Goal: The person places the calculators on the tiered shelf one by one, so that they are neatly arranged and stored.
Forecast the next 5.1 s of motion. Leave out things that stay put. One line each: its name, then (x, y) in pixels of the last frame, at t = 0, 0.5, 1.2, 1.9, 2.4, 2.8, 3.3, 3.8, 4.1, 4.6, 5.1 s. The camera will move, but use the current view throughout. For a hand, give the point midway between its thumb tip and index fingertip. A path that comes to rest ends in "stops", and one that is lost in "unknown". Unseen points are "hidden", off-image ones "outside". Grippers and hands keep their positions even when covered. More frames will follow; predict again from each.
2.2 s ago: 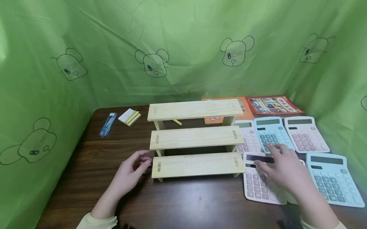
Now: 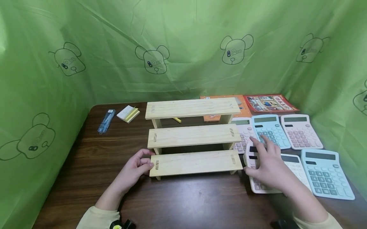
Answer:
white calculator with pink keys: (264, 168) (264, 146) (233, 122) (218, 108) (218, 105) (218, 106) (218, 105) (201, 103) (191, 102) (178, 102) (172, 101)
right hand: (249, 153) (252, 132) (219, 105) (207, 94) (208, 104) (214, 112) (224, 117) (207, 115) (196, 113) (183, 112) (175, 112)

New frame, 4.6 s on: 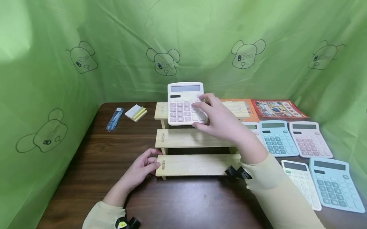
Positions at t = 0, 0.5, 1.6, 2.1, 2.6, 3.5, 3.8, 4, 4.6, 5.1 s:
white calculator with pink keys: (252, 132) (252, 132) (252, 132) (252, 132) (253, 140) (254, 142) (253, 144) (255, 148) (261, 169) (264, 173)
right hand: (192, 115) (184, 115) (241, 122) (251, 135) (247, 138) (240, 132) (239, 133) (242, 137) (247, 158) (245, 166)

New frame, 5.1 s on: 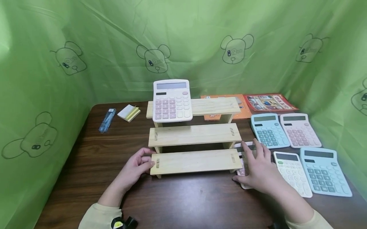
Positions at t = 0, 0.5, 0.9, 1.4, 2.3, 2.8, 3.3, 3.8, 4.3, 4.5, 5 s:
white calculator with pink keys: (251, 165) (254, 161) (264, 140) (252, 118) (218, 103) (216, 102) (213, 99) stops
right hand: (238, 160) (249, 153) (265, 131) (244, 118) (207, 108) (215, 116) (212, 112) (211, 112) (222, 115) (236, 118) (260, 128)

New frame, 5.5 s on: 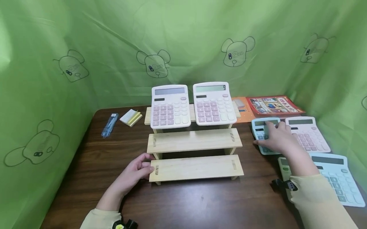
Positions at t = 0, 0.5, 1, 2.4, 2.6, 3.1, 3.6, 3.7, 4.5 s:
light blue calculator: (270, 135) (268, 135) (264, 136) (234, 151) (226, 151) (214, 148) (202, 145) (197, 144) (177, 143)
right hand: (261, 131) (261, 130) (259, 130) (226, 147) (221, 148) (219, 158) (209, 155) (206, 154) (184, 152)

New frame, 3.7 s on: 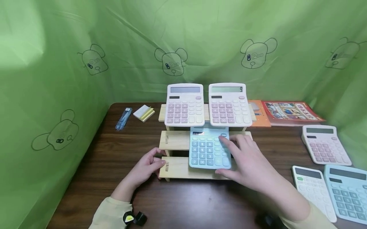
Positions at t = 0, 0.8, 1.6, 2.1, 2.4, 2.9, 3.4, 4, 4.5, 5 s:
light blue calculator: (209, 144) (189, 142) (186, 140) stops
small white calculator: hidden hidden hidden hidden hidden (312, 196) (312, 196) (311, 191) (303, 187) (300, 184)
right hand: (218, 156) (196, 151) (194, 150) (195, 152) (198, 155) (261, 152) (306, 167) (302, 183) (289, 180) (294, 175)

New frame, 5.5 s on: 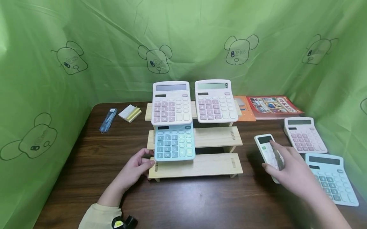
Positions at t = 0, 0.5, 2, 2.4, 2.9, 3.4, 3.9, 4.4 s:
small white calculator: (272, 157) (247, 146) (219, 141) (217, 140) stops
right hand: (268, 153) (247, 150) (216, 152) (216, 152) (215, 151) (216, 151) (219, 151) (277, 141)

